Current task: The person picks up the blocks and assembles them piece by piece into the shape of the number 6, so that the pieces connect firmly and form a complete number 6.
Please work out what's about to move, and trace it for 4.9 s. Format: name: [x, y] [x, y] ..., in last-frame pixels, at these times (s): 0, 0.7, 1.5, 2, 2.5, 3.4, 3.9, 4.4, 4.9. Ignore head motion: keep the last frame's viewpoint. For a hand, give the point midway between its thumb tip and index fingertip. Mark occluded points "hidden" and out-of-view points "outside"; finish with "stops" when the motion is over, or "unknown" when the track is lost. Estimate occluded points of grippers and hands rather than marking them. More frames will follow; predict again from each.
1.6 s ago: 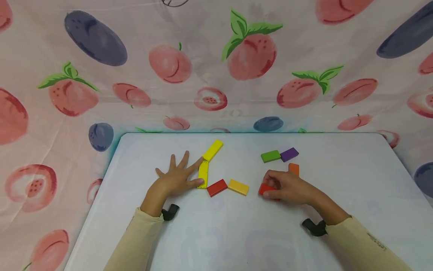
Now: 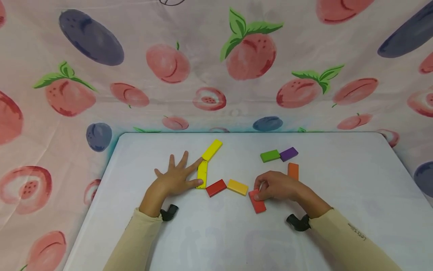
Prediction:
light red rectangular block: [257, 202] [256, 204] [255, 205] [253, 205] stops

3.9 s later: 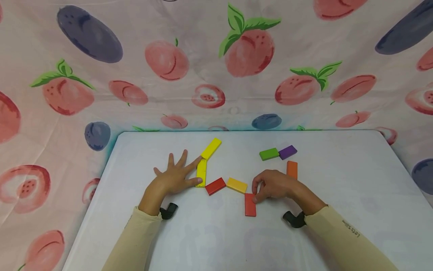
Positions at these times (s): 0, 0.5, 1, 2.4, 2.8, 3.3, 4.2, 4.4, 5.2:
orange rectangular block: [292, 170] [292, 170] [292, 170] [292, 170] [292, 171] [292, 169] [292, 171] [290, 172] [268, 188]
right hand: [255, 198] [255, 197] [255, 197] [286, 165] [291, 166] [292, 167] [292, 168] [288, 167] [267, 182]

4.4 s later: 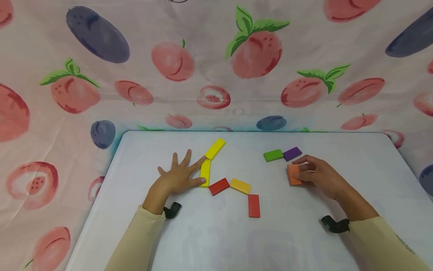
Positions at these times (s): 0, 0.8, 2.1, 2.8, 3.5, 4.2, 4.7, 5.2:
orange rectangular block: [294, 175] [272, 190] [242, 208] [239, 210] [238, 215] [237, 217] [238, 221] [239, 223]
right hand: [293, 169] [271, 184] [248, 204] [245, 209] [244, 216] [242, 215] [242, 219] [244, 220]

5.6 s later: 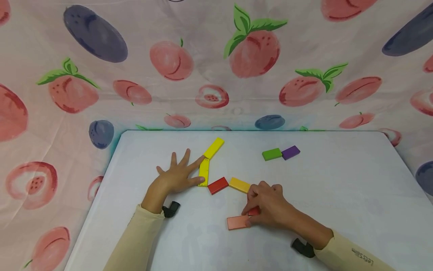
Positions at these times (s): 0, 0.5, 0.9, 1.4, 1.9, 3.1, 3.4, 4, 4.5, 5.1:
purple rectangular block: [290, 152] [290, 152] [290, 152] [290, 152] [290, 152] [290, 152] [291, 152] [291, 152] [291, 154] [295, 167]
right hand: [244, 219] [245, 219] [245, 219] [246, 219] [247, 218] [282, 155] [287, 150] [288, 151] [287, 155] [291, 167]

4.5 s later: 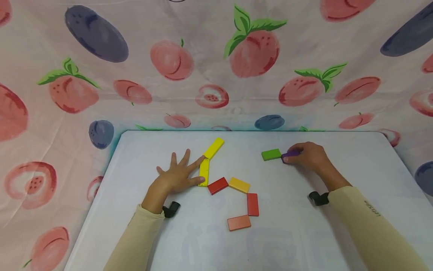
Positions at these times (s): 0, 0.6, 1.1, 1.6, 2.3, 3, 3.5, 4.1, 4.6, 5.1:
purple rectangular block: [291, 154] [295, 167] [291, 174] [279, 179] [262, 185] [236, 197] [223, 203] [216, 211] [215, 215] [215, 215]
right hand: [287, 156] [291, 167] [287, 171] [276, 177] [260, 183] [236, 195] [224, 200] [214, 206] [214, 210] [214, 211]

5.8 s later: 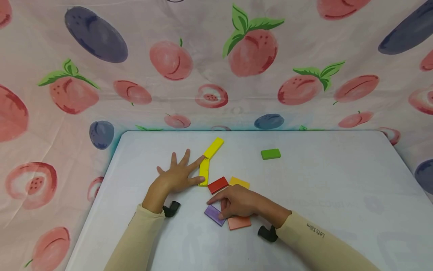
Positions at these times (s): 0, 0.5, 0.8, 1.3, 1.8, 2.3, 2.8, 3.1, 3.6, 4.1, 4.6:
right hand: [214, 211] [214, 212] [215, 212] [215, 212] [215, 212] [215, 212] [215, 211] [220, 204] [247, 163] [268, 148] [268, 149]

